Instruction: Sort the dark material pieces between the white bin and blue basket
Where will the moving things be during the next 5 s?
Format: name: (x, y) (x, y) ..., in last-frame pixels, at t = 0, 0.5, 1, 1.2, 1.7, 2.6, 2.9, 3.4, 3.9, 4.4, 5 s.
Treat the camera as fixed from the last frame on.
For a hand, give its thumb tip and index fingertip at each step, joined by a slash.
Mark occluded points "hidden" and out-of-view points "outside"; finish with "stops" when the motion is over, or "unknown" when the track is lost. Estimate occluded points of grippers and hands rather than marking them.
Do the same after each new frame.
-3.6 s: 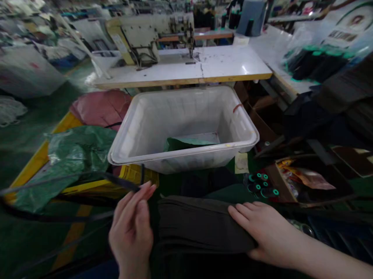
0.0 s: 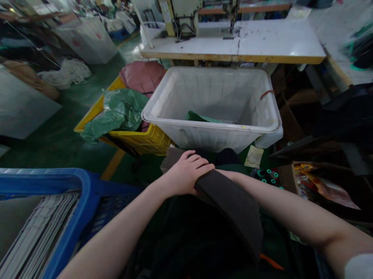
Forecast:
thick stack of dark material pieces: (219, 194) (210, 198) (209, 189) (205, 192) (207, 186) (205, 186) (204, 187) stops
left hand: (203, 191)/(215, 168) (194, 178)/(216, 176) (192, 176)/(194, 163) (190, 179)/(190, 180) (196, 180)/(196, 177) (195, 179)/(195, 177) (193, 180)/(193, 177) (190, 182)/(182, 172) (201, 186)/(199, 190) (201, 187)/(199, 189) (196, 188)/(194, 192)

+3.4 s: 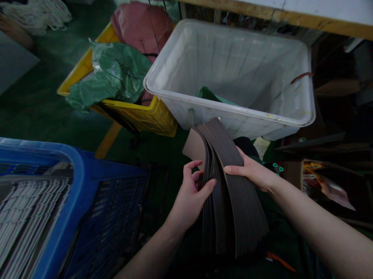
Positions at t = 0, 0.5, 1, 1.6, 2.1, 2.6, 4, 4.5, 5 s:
left hand: (214, 179)/(202, 164) (228, 186)/(223, 189) (228, 187)/(222, 187) (220, 187)/(217, 191) (216, 189)/(215, 174) (235, 193)/(228, 192) (223, 193)/(219, 194) (237, 195)/(231, 194) (238, 193)/(231, 191)

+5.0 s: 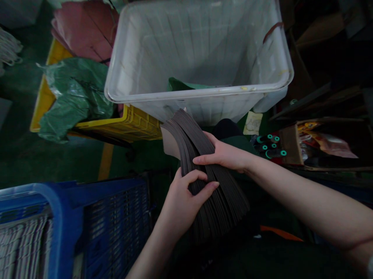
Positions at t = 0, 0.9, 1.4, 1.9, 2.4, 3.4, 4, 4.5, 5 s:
thick stack of dark material pieces: (205, 172) (207, 172) (211, 170) (212, 170) (213, 170) (212, 172) (212, 172) (213, 168) (214, 166)
left hand: (214, 183)/(209, 182) (207, 185)/(202, 172) (225, 179)/(215, 179) (219, 179)/(213, 178) (217, 180)/(213, 177) (227, 177)/(215, 173) (223, 177)/(215, 173) stops
right hand: (198, 161)/(198, 132) (200, 154)/(198, 133) (199, 155)/(200, 131) (203, 152)/(201, 131) (204, 151)/(200, 131) (202, 148)/(201, 131) (204, 146)/(201, 131) (210, 137)/(202, 131) (213, 137)/(204, 130)

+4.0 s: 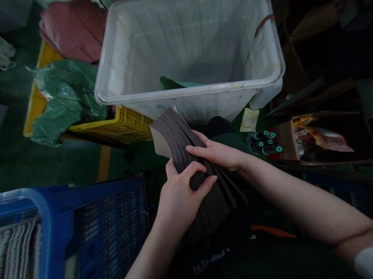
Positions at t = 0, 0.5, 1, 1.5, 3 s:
thick stack of dark material pieces: (199, 172) (201, 168) (202, 166) (203, 165) (200, 200)
left hand: (210, 177)/(204, 172) (209, 178)/(203, 173) (209, 178)/(203, 174) (208, 177)/(203, 173) (218, 190)/(204, 175)
right hand: (189, 146)/(190, 131) (196, 136)/(191, 130) (201, 136)/(193, 129) (199, 138)/(192, 130) (198, 156)/(185, 142)

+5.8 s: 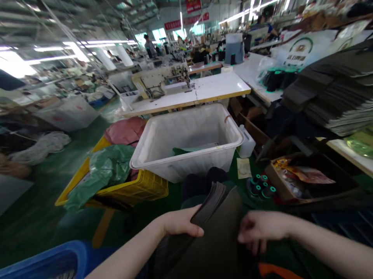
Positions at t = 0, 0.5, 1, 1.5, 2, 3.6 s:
thick stack of dark material pieces: (210, 236) (214, 228) (208, 228) (206, 237) (211, 235) outside
left hand: (203, 237)/(214, 211) (188, 275)/(206, 221) (193, 226)/(199, 205) (176, 221)/(181, 219) (173, 258)/(170, 239) unknown
right hand: (239, 236)/(238, 234) (249, 223)/(216, 190) (240, 205)/(227, 191) (231, 203)/(224, 192) (233, 207)/(232, 196) unknown

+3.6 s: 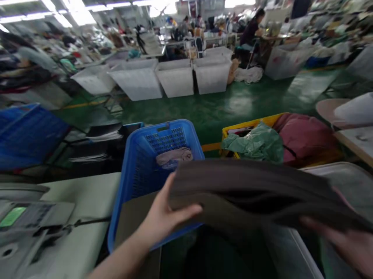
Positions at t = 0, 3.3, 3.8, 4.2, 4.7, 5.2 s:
green woven bag: hidden (319, 233) (328, 228) (328, 231) (309, 209) (309, 209)
few dark material sheets: hidden hidden hidden hidden outside (367, 252)
left hand: (196, 208)/(186, 174) (305, 212)/(306, 209) (307, 214)/(325, 211) (316, 213)/(319, 210) outside/(367, 226) (355, 219)/(345, 217)

